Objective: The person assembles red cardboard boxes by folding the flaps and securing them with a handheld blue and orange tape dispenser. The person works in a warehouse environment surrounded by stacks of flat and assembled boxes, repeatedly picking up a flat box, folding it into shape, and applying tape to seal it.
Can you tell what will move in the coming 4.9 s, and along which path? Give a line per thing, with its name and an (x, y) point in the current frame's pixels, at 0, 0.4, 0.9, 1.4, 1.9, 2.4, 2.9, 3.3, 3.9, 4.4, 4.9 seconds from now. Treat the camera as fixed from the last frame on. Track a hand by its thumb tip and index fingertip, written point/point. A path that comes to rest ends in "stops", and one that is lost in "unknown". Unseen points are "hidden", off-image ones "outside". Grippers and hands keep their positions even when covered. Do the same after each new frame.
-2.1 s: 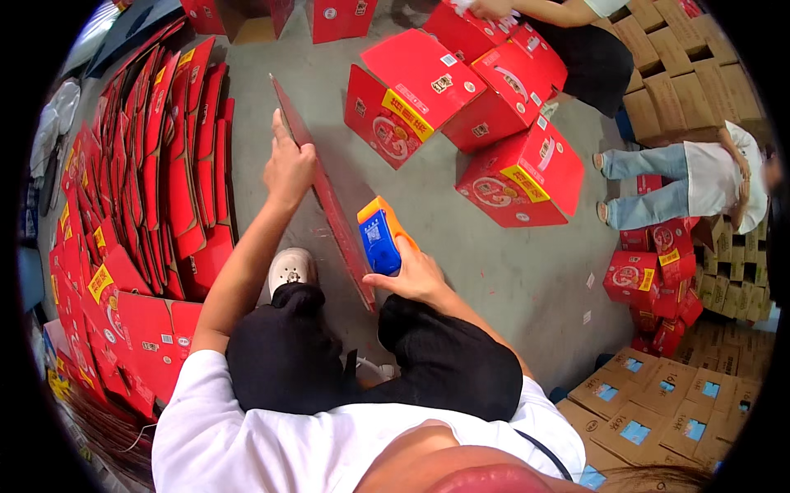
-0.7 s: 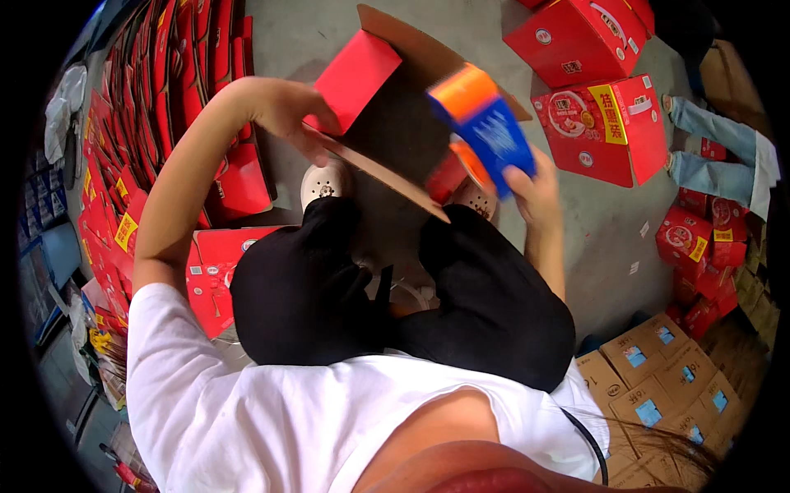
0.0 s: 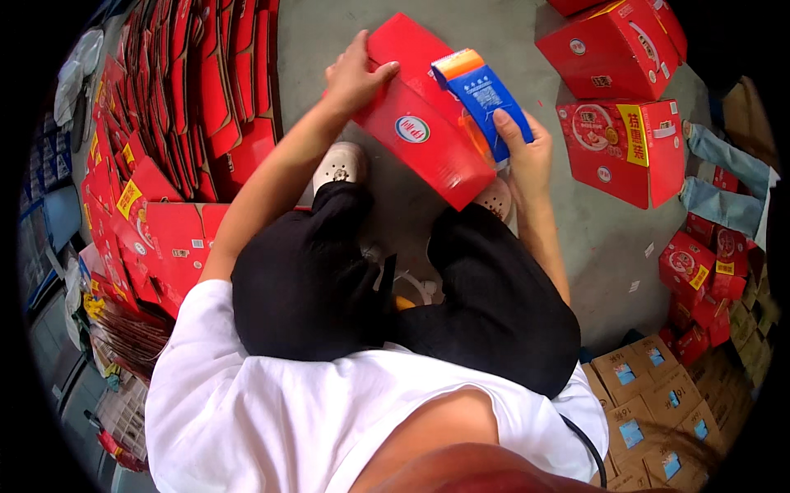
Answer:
blue and orange tape dispenser: (481, 105) (456, 119) (405, 80) (491, 160) (501, 189) (525, 155) (516, 116) (557, 190) (479, 144) (487, 164) (498, 149)
red cardboard box: (426, 113) (421, 112) (425, 108) (433, 117) (441, 117) (411, 61) (442, 30) (503, 82) outside outside outside
red cardboard box: (183, 246) (183, 246) (183, 246) (183, 246) (183, 246) (183, 246) (183, 246) (183, 246) (183, 246) (183, 246) (145, 198)
left hand: (395, 70)/(362, 30) (417, 72)/(417, 88) (356, 41)/(356, 46) (368, 50)/(364, 52) (481, 145)/(477, 74) (302, 28)/(310, 41) (406, 43)/(378, 4) (432, 56)/(401, 36) (466, 5)/outside (279, 179)/(277, 144) (138, 125)/(117, 76)
right hand: (498, 108)/(490, 108) (472, 135)/(469, 135) (409, 83)/(414, 92) (511, 178)/(508, 179) (489, 196)/(506, 202) (526, 173)/(533, 175) (526, 126)/(532, 134) (554, 186)/(566, 192) (480, 141)/(495, 151) (500, 163)/(492, 174) (513, 152)/(501, 157)

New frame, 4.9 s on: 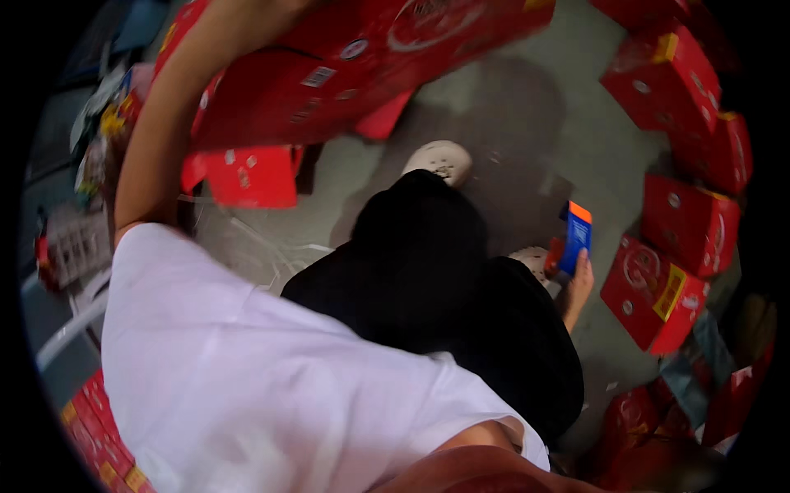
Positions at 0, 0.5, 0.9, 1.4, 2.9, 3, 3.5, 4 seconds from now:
blue and orange tape dispenser: (574, 238) (574, 186) (581, 194) (647, 202) (601, 169) (591, 164) (575, 135) (565, 112)
red cardboard box: (358, 62) (594, 125) (564, 124) (598, 141) (571, 148) (577, 149) (568, 146) (556, 143)
left hand: outside (586, 73)/(568, 51) (550, 46)/(508, 10) (503, 39)/(509, 12) (552, 93)/(550, 53) (564, 93)/(559, 59) (543, 69)/(540, 73) (531, 59)/(522, 59)
right hand: (585, 247)/(571, 245) (526, 212)/(571, 203) (551, 222)/(574, 207) (630, 214)/(638, 214) (610, 183)/(601, 184) (601, 180)/(595, 183) (588, 149)/(580, 153) (571, 121)/(565, 133)

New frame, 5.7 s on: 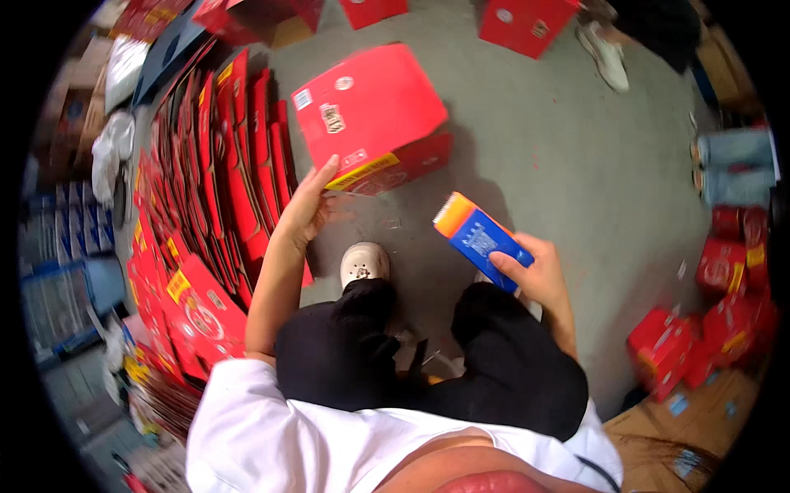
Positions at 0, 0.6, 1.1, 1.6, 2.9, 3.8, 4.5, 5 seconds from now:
blue and orange tape dispenser: (481, 240) (515, 232) (521, 249) (554, 307) (476, 94) (423, 131) (434, 115) (405, 155)
red cardboard box: (373, 121) (437, 19) stops
red cardboard box: (204, 314) (204, 314) (211, 297) hidden (376, 146) (366, 147) (378, 153) (376, 153)
left hand: (340, 148)/(353, 149) (263, 246)/(226, 237) (286, 324)/(244, 309) (163, 346)/(157, 343) (323, 158)/(316, 118) (319, 197)/(328, 178) (357, 129)/(329, 112) (359, 127)/(350, 115)
right hand: (498, 257)/(502, 248) (526, 236)/(524, 244) (523, 258)/(527, 268) (552, 318)/(544, 326) (445, 138)/(473, 116) (438, 153)/(439, 144) (444, 115)/(443, 122) (417, 162)/(420, 167)

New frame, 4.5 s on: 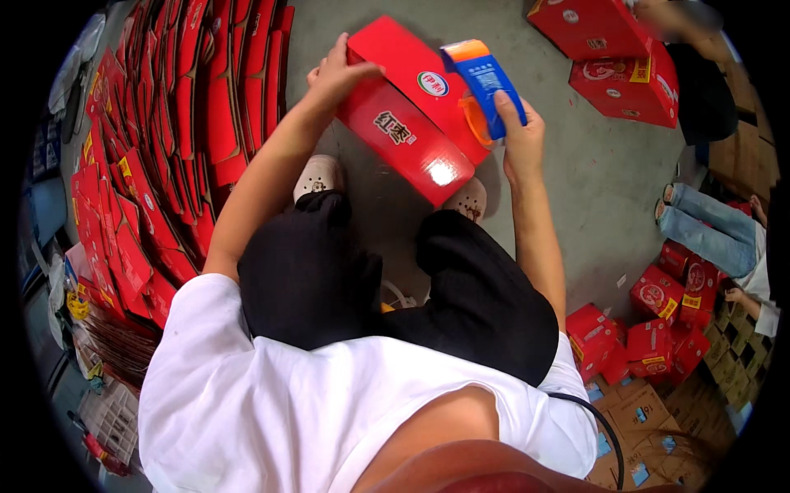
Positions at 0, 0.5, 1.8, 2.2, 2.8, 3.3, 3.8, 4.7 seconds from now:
blue and orange tape dispenser: (483, 89) (440, 120) (438, 121) (499, 197) (478, 191) (525, 175) (521, 198) (481, 159)
red cardboard box: (413, 111) (415, 113) (406, 107) (433, 124) (418, 106) (463, 71) (569, 30) (569, 30)
red cardboard box: hidden hidden hidden hidden hidden hidden (149, 225) outside
left hand: (380, 70)/(343, 39) (387, 70)/(377, 52) (334, 41)/(334, 44) (378, 63)/(354, 33) (351, 42)/(328, 36) (343, 30)/(340, 35) (382, 33)/outside (191, 46)/(194, 6)
right hand: (496, 95)/(487, 97) (454, 133)/(450, 135) (447, 138)/(442, 138) (506, 200)/(508, 205) (482, 189)/(489, 197) (533, 195)/(541, 196) (532, 203)/(522, 211) (486, 170)/(483, 165)

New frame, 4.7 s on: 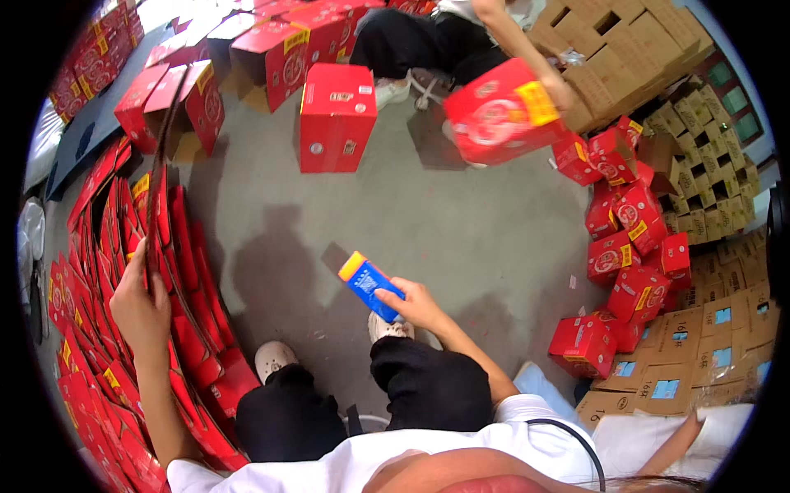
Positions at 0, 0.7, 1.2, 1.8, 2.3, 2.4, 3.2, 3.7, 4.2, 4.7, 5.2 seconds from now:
blue and orange tape dispenser: (372, 286) (344, 266) (381, 236) (392, 184) (358, 264) (357, 258) (342, 271) (317, 266) (296, 255) (428, 317) (398, 315)
red cardboard box: (163, 210) (310, 240) (306, 246) (346, 267) (336, 270) (338, 268) (328, 275) (324, 277) (325, 275) (330, 283) (321, 280)
left hand: (148, 273)/(140, 241) (285, 195)/(255, 183) (257, 235)/(225, 192) (279, 269)/(277, 270) (304, 322)/(292, 280) (301, 324)/(291, 297) (297, 246)/(267, 215) (274, 239)/(276, 244) (266, 232)/(260, 234) (276, 238)/(264, 234) (318, 258)/(287, 226)
right hand: (377, 291)/(378, 289) (335, 300)/(351, 269) (373, 262)/(386, 249) (386, 205)/(399, 197) (370, 277)/(368, 270) (368, 268)/(364, 263) (358, 275)/(358, 278) (326, 271)/(331, 276) (300, 256)/(309, 265) (438, 320)/(439, 321) (396, 319)/(406, 319)

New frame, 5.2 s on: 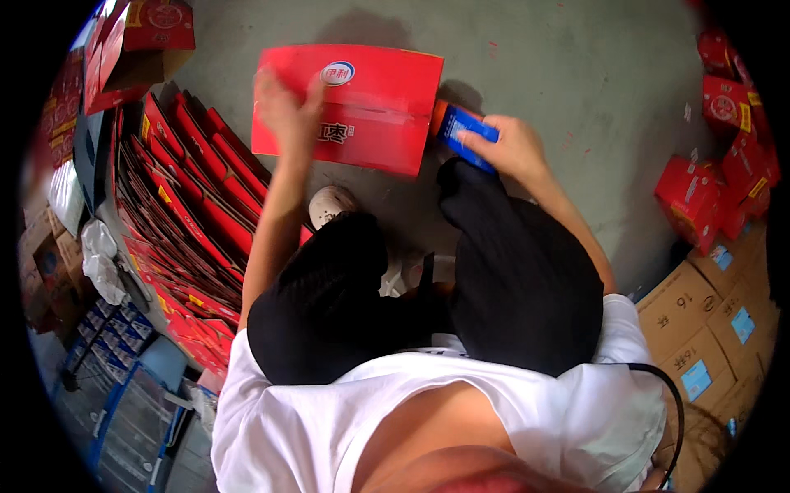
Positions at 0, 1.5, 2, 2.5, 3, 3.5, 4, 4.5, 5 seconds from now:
blue and orange tape dispenser: (464, 133) (441, 74) (473, 69) (504, 36) (398, 102) (412, 51) outside (327, 78) (338, 35)
red cardboard box: (348, 108) outside stops
red cardboard box: hidden (191, 229) (200, 214) (234, 170) (254, 137) (265, 132) (268, 133) (290, 124) (264, 140)
left hand: (337, 82)/(286, 63) (208, 249)/(204, 243) (222, 237)/(204, 232) (195, 260)/(188, 224) (286, 112)/(275, 67) (190, 113)/(158, 114) (220, 118)/(201, 87) (281, 196)/(279, 161) (268, 101)/(232, 103)
right hand: (460, 140)/(477, 137) (462, 68)/(451, 82) (487, 70)/(476, 77) (521, 37)/(502, 42) (407, 155)/(422, 105) (419, 100)/(430, 68) (360, 38)/(390, 3) (348, 98)/(351, 82) (352, 28)/(354, 33)

